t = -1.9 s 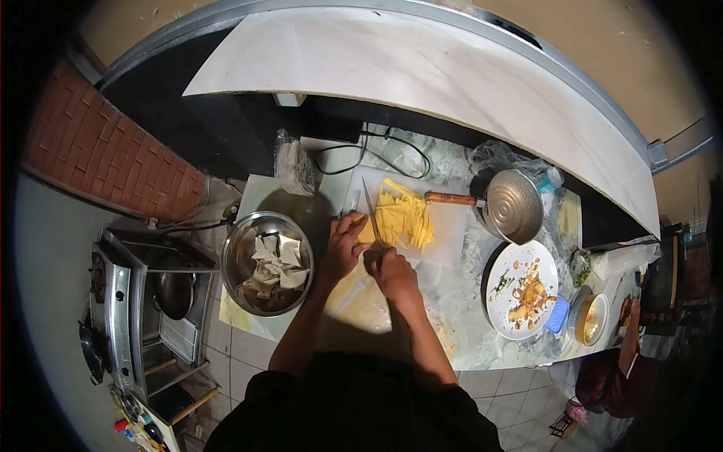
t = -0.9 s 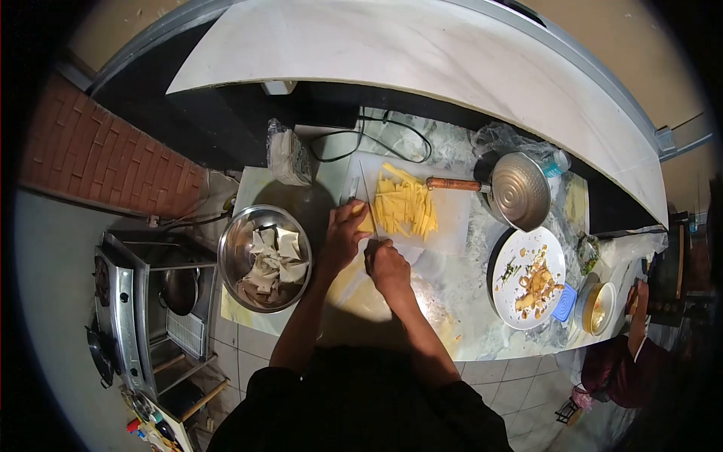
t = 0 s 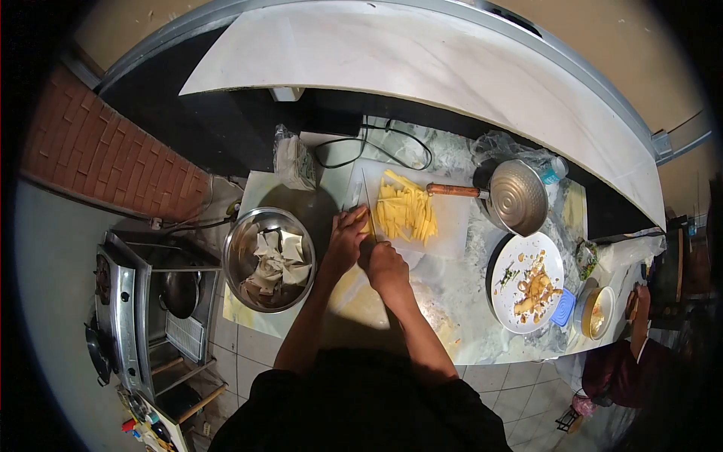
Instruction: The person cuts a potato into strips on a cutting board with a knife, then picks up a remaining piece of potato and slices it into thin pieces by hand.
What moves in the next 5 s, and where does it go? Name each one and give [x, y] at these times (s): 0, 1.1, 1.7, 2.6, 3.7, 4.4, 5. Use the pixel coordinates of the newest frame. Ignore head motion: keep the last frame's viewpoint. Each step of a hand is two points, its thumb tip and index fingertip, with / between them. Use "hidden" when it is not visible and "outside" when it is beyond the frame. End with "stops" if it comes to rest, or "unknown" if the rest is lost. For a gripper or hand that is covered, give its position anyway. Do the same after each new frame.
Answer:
right hand: [376, 259]/[380, 255] [376, 256]/[380, 252] [373, 259]/[381, 255] [372, 259]/[374, 258] [378, 245]/[392, 243] [375, 246]/[385, 247] [365, 257]/[374, 254]

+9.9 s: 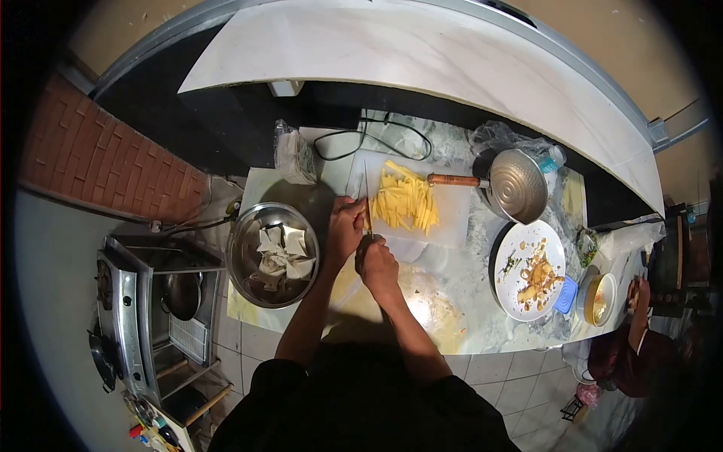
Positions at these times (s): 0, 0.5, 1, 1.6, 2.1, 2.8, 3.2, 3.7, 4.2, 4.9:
right hand: [367, 250]/[375, 248] [371, 247]/[383, 245] [364, 244]/[377, 242] [364, 246]/[380, 244] [376, 238]/[381, 242] [371, 239]/[379, 238] [366, 244]/[378, 240] [368, 242]/[379, 241] [370, 241]/[381, 240] [362, 244]/[375, 242]

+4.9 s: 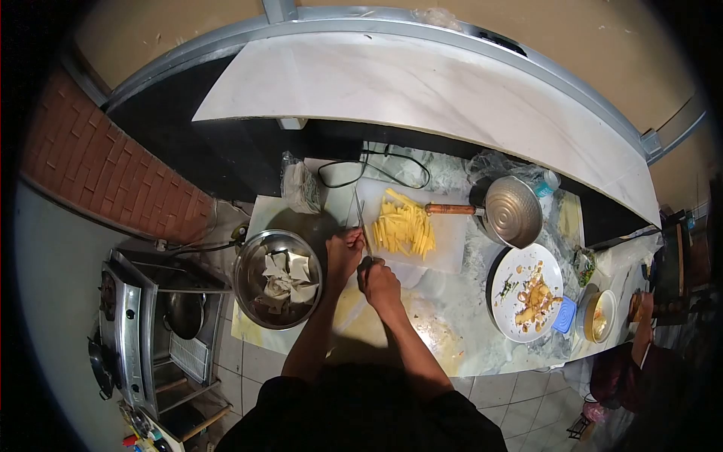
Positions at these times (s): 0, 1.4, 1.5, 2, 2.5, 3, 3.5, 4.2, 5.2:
kitchen knife with dark handle: [365, 231] [381, 221] [385, 220] [391, 222] [400, 226] [405, 229] [421, 230] [462, 240] [470, 252]
peeled potato piece: [364, 242] [374, 236] [377, 235] [387, 227] [398, 226] [399, 229] [391, 224] hidden hidden
left hand: [360, 238]/[359, 231] [364, 240]/[362, 227] [367, 239]/[365, 226] [403, 237]/[378, 207] [406, 237]/[398, 217] [405, 242]/[397, 212] [399, 234]/[390, 207] [388, 220]/[397, 205] [392, 257]/[412, 260]
right hand: [363, 271]/[376, 269] [385, 265]/[393, 258] [389, 264]/[398, 256] [401, 268]/[412, 261] [412, 273]/[421, 269] [416, 273]/[424, 270] [428, 269]/[437, 265] [457, 275]/[465, 278] [482, 290]/[483, 288]

